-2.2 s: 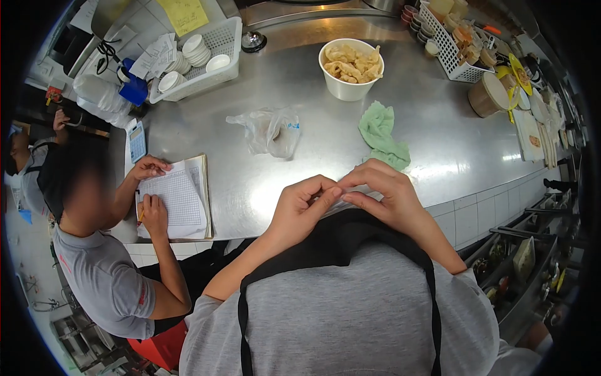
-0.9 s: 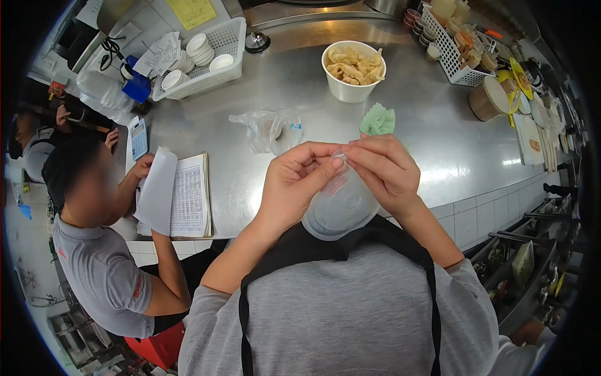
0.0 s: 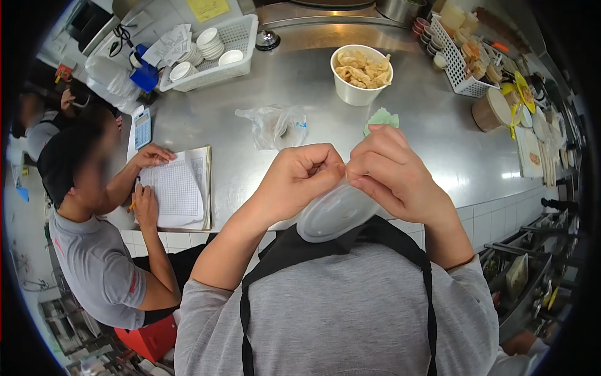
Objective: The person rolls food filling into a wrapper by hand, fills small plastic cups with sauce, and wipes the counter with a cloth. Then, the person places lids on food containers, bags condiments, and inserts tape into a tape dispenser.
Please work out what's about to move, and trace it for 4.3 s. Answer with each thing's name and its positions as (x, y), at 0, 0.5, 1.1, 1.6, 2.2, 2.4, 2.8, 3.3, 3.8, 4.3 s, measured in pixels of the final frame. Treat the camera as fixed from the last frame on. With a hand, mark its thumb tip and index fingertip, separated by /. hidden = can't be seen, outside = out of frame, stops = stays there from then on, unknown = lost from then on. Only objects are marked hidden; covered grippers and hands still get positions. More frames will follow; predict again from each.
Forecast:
clear round plastic lid: (338, 209) (296, 173) (296, 173) (296, 173) (367, 139) (394, 92) (356, 68) (344, 70) (346, 73) (346, 76)
left hand: (338, 170)/(337, 178) (261, 159)/(260, 164) (263, 163)/(261, 166) (262, 165)/(262, 167) (322, 127)/(328, 125) (326, 68)/(318, 59) (334, 65)/(328, 50) (318, 50)/(315, 49) (337, 82)/(315, 61) (325, 57)/(328, 51)
right hand: (358, 180)/(361, 177) (401, 243)/(401, 242) (345, 231)/(349, 223) (318, 217)/(322, 206) (395, 130)/(406, 106) (409, 82)/(414, 77) (369, 50)/(374, 48) (356, 50)/(355, 42) (372, 57)/(368, 48) (365, 53)/(362, 53)

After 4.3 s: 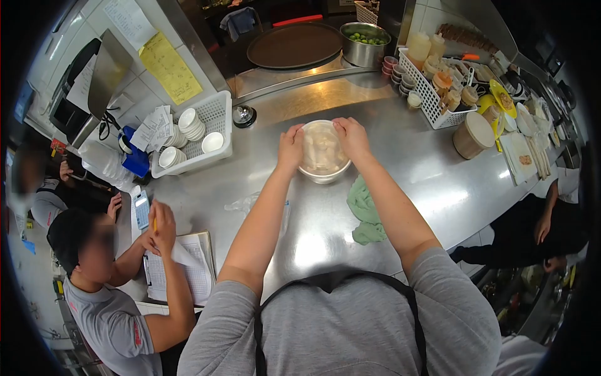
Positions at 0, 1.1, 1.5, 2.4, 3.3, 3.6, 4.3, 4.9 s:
small clear plastic bag with sauce cup: (252, 205) (252, 205) (252, 205) (252, 205) (252, 205) (252, 205) (254, 224) (256, 218)
small green citrus fruits: hidden hidden hidden hidden hidden (381, 44) (260, 213) (255, 212)
left hand: (299, 134)/(301, 126) (302, 134)/(305, 131) (302, 132)/(306, 135) (288, 152)/(279, 139) (292, 150)/(280, 136) (292, 154)/(279, 139) (254, 220)/(243, 203) (264, 216)/(244, 197)
right hand: (335, 123)/(334, 122) (328, 129)/(328, 130) (329, 130)/(328, 131) (365, 41)/(363, 39) (366, 40)/(363, 33) (382, 31)/(381, 30) (257, 221)/(258, 213) (245, 190)/(248, 188)

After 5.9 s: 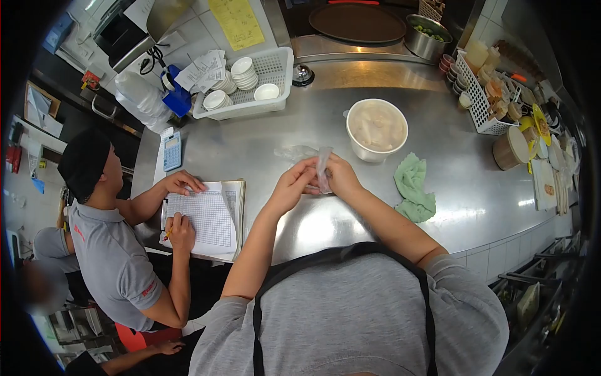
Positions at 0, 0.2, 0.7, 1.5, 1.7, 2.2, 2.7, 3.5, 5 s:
small clear plastic bag with sauce cup: (317, 171) (318, 170) (325, 175) (351, 232) (362, 223) (333, 222) (351, 214) (359, 220) (389, 125)
small green citrus fruits: (308, 167) (308, 167) hidden hidden hidden hidden (347, 228) (361, 233) (386, 124)
left hand: (316, 178)/(316, 160) (308, 176)/(309, 147) (321, 185)/(319, 173) (345, 245)/(346, 246) (344, 242)/(345, 245) (318, 227)/(316, 220) (343, 210)/(346, 208) (356, 225)/(353, 216) (341, 248)/(345, 236)
right hand: (319, 175)/(316, 165) (322, 175)/(317, 167) (324, 191)/(320, 167) (371, 224)/(365, 220) (432, 177)/(433, 168) (352, 232)/(349, 219) (367, 201)/(365, 205) (355, 225)/(362, 214) (391, 127)/(404, 117)

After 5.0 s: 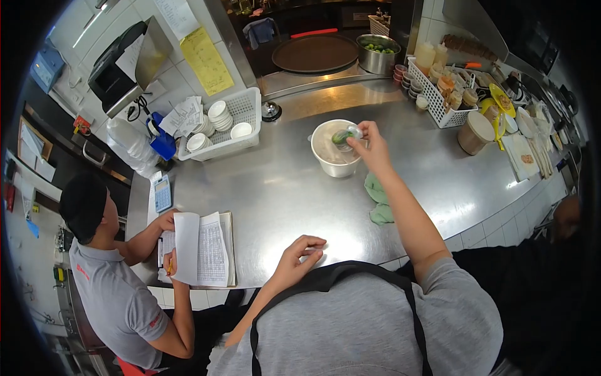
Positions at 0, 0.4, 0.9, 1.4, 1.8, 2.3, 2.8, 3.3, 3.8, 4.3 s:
small clear plastic bag with sauce cup: (346, 138) (386, 151) stops
small green citrus fruits: (341, 137) (385, 146) stops
strip of clear tape: hidden hidden hidden (150, 132) (149, 160) (145, 160) (151, 164) hidden hidden hidden
left hand: (321, 251)/(323, 240) (306, 240)/(308, 233) (153, 153)/(155, 151) (148, 145)/(157, 143) (141, 140)/(160, 141) (141, 136)/(161, 142) (142, 138)/(160, 144) (158, 179)/(168, 184) (222, 266)/(226, 252) (217, 349)/(197, 358)
right hand: (349, 140)/(359, 128) (390, 146)/(399, 140) (239, 113)/(238, 98) (147, 132)/(149, 139) (156, 166)/(154, 174) (151, 164)/(149, 172) (160, 172)/(157, 179) (245, 215)/(244, 222) (285, 245)/(285, 245) (266, 269)/(269, 271)

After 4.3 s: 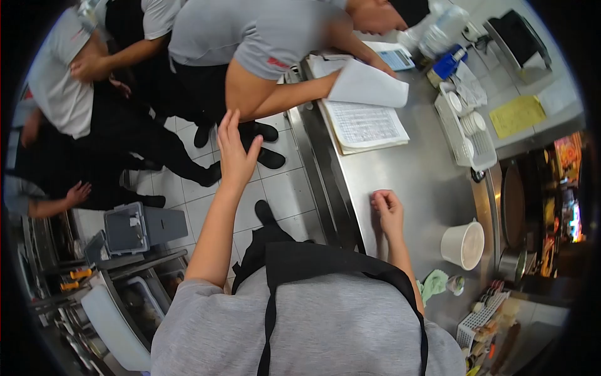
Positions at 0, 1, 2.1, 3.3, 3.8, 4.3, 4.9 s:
yellowish roll of clear tape: hidden hidden hidden (295, 81) (295, 81) (307, 81) (341, 107)
translucent plastic drawer: hidden (283, 88) (300, 87) (292, 91) (272, 91) (280, 92) hidden
left hand: (264, 143)/(246, 115) (256, 231)/(253, 227) (264, 226)/(262, 225) (265, 222)/(264, 221) (267, 226)/(266, 225) (269, 228)/(267, 227) (254, 161)/(248, 158)
right hand: (376, 195)/(372, 197) (287, 101)/(294, 88) (297, 77)/(301, 75) (296, 77)/(304, 81) (262, 99)/(273, 88) (295, 99)/(299, 96) (278, 109)/(282, 105)

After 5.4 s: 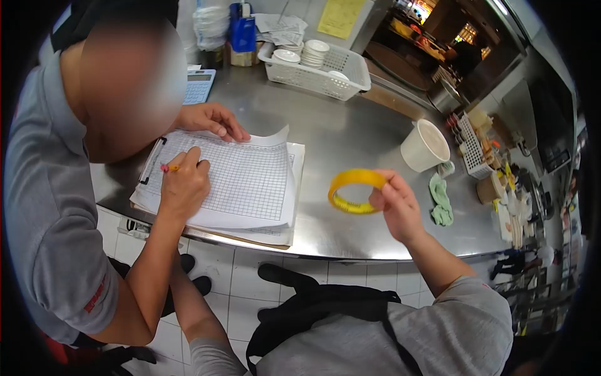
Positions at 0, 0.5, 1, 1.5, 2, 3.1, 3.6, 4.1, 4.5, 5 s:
yellowish roll of clear tape: (358, 192) (415, 193) (405, 172) (385, 152) (389, 151) (387, 144) (387, 143) (383, 145) (370, 152) (375, 152)
left hand: (154, 241)/(157, 238) (321, 291)/(319, 278) (412, 181)/(407, 169) (395, 166)/(396, 149) (390, 169)/(399, 153) (387, 161)/(397, 145) (385, 158)/(396, 145) (383, 160)/(393, 147) (376, 164)/(377, 151) (259, 26)/(231, 16)
right hand: (383, 194)/(370, 178) (432, 204)/(426, 183) (457, 189)/(450, 156) (438, 164)/(438, 141) (426, 156)/(425, 149) (429, 149)/(426, 141) (426, 150)/(425, 149) (414, 153)/(416, 147) (395, 153)/(396, 154) (395, 158)/(396, 158)

